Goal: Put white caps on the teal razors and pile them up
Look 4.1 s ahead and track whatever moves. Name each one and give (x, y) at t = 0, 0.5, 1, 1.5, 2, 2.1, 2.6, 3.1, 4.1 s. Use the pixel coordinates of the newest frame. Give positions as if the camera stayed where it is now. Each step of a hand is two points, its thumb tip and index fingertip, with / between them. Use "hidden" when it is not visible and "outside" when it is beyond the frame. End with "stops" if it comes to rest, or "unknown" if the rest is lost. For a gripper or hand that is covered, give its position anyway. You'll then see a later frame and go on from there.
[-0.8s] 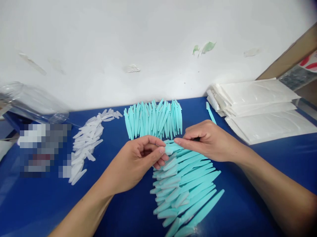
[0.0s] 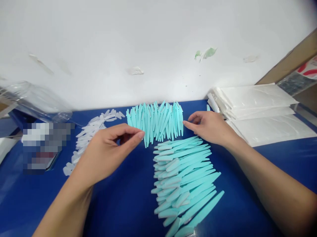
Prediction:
teal razor: (181, 120) (182, 120) (195, 121) (184, 141) (181, 142) (182, 143) (184, 146) (187, 153) hidden
translucent white cap: hidden hidden (100, 141) (147, 135) (158, 146) (160, 146) (167, 150) (171, 156) hidden
left hand: (143, 135)/(142, 139) (100, 140)/(98, 139) (101, 143)/(101, 144) (147, 137)/(147, 138) (158, 147)/(158, 152) (157, 147)/(158, 151) (165, 150)/(166, 153) (168, 156)/(168, 161) (138, 140)/(137, 141)
right hand: (183, 124)/(189, 127) (182, 120)/(185, 123) (192, 120)/(195, 121) (180, 145)/(185, 150) (180, 147)/(181, 152) (180, 147)/(181, 152) (177, 150)/(178, 156) (182, 157)/(184, 163) (183, 121)/(186, 122)

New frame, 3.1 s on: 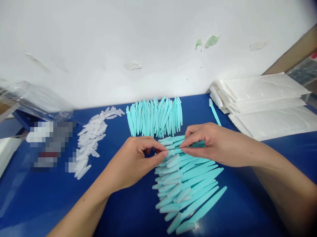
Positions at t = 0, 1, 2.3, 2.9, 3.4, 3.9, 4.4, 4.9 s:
teal razor: (180, 111) (185, 116) (186, 114) (184, 132) (184, 131) (184, 136) (190, 148) hidden
translucent white cap: hidden hidden (126, 134) (153, 135) (153, 134) (166, 139) (173, 153) hidden
left hand: (168, 153)/(168, 158) (137, 137)/(137, 138) (126, 135)/(128, 133) (150, 136)/(154, 134) (150, 133)/(154, 137) (163, 140)/(166, 148) (169, 150)/(170, 155) (130, 126)/(129, 129)
right hand: (183, 153)/(185, 159) (184, 116)/(187, 118) (184, 117)/(188, 123) (184, 139)/(189, 145) (184, 136)/(190, 144) (179, 141)/(186, 150) (185, 146)/(191, 152) (181, 118)/(184, 119)

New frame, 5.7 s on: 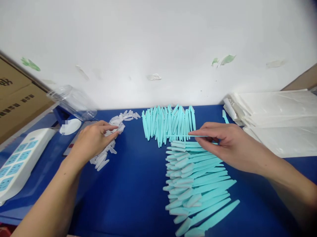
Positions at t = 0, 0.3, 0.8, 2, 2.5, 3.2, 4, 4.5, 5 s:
teal razor: (193, 136) (191, 142) (192, 144) (195, 142) (195, 140) (198, 133) (197, 139) (198, 139) (200, 143)
translucent white cap: hidden hidden (124, 131) (159, 147) (162, 144) (159, 148) (169, 138) (167, 138) (179, 145)
left hand: (120, 131)/(118, 130) (124, 131)/(121, 132) (126, 134)/(125, 132) (159, 144)/(158, 145) (161, 143)/(159, 143) (156, 146)/(160, 148) (160, 144)/(167, 144) (159, 145)/(166, 146) (169, 152)/(176, 153)
right hand: (196, 140)/(189, 140) (194, 144)/(187, 146) (193, 145)/(188, 150) (195, 143)/(191, 148) (197, 142)/(191, 144) (197, 135)/(195, 143) (197, 141)/(192, 145) (198, 142)/(197, 149) (196, 145)/(191, 150)

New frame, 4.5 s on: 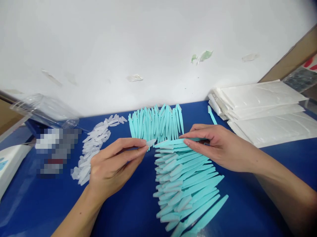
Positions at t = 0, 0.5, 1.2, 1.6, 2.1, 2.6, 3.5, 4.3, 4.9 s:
teal razor: (181, 142) (182, 146) (185, 152) hidden hidden hidden hidden hidden hidden
translucent white cap: (151, 143) (165, 149) (168, 155) hidden hidden hidden hidden hidden hidden
teal razor: (181, 118) (181, 118) (181, 118) (181, 118) (187, 117) (186, 130) (179, 143) (181, 149) (188, 156)
translucent white cap: hidden hidden hidden hidden hidden (108, 135) (148, 141) (163, 149) (173, 161)
left hand: (144, 152)/(150, 152) (155, 158)/(162, 159) (159, 162)/(165, 162) (127, 137)/(128, 141) (101, 133)/(100, 132) (110, 138)/(109, 140) (146, 138)/(139, 142) (161, 146)/(152, 152) (170, 162)/(171, 164)
right hand: (183, 143)/(184, 151) (180, 148)/(178, 152) (185, 157)/(185, 159) (180, 126)/(187, 127) (182, 123)/(191, 125) (190, 140)/(195, 143) (183, 153)/(187, 158) (180, 157)/(185, 163) (186, 153)/(190, 159)

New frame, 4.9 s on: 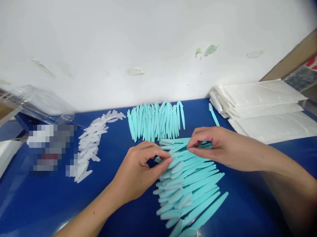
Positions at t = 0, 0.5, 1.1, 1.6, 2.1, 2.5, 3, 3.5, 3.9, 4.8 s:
teal razor: (182, 115) (182, 115) (195, 111) (178, 142) (176, 142) (180, 146) (180, 140) (181, 143) (188, 146) hidden
translucent white cap: hidden hidden (103, 133) (139, 136) (147, 145) (161, 150) (146, 142) (161, 148) (171, 151) hidden
teal razor: hidden hidden (181, 116) (181, 116) (181, 116) (181, 116) (181, 116) (181, 116) (181, 116) (196, 116)
left hand: (171, 159)/(173, 161) (134, 129)/(131, 136) (106, 134)/(105, 133) (135, 133)/(136, 135) (146, 144)/(148, 147) (157, 151)/(160, 151) (144, 145)/(148, 142) (156, 147)/(159, 150) (167, 154)/(171, 152) (114, 127)/(114, 125)
right hand: (188, 151)/(191, 156) (183, 119)/(188, 121) (196, 119)/(200, 121) (184, 141)/(185, 144) (186, 141)/(186, 147) (183, 145)/(183, 148) (189, 139)/(188, 143) (184, 144)/(186, 147) (190, 149)/(192, 152) (197, 120)/(198, 122)

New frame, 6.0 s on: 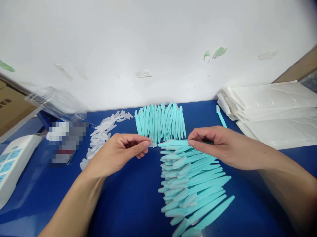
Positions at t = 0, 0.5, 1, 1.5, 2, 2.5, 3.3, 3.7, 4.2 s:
teal razor: (186, 143) (187, 146) (187, 141) (188, 143) (194, 152) hidden hidden hidden hidden
translucent white cap: (153, 145) (167, 146) (155, 139) (166, 145) (177, 153) hidden hidden hidden hidden
teal razor: hidden hidden (184, 121) (184, 121) (184, 121) (184, 121) (189, 117) (191, 130) (185, 140)
translucent white cap: hidden hidden hidden hidden hidden hidden hidden (112, 127) (127, 130)
left hand: (151, 143)/(152, 145) (164, 148)/(166, 145) (151, 137)/(152, 138) (162, 143)/(161, 146) (173, 153)/(176, 154) (167, 148)/(169, 150) (101, 119)/(101, 121) (114, 128)/(114, 128) (129, 131)/(129, 132)
right hand: (188, 148)/(193, 152) (184, 150)/(190, 155) (188, 145)/(194, 149) (187, 148)/(192, 152) (191, 149)/(202, 160) (183, 124)/(188, 126) (183, 116)/(189, 116) (190, 134)/(187, 132) (184, 140)/(186, 147)

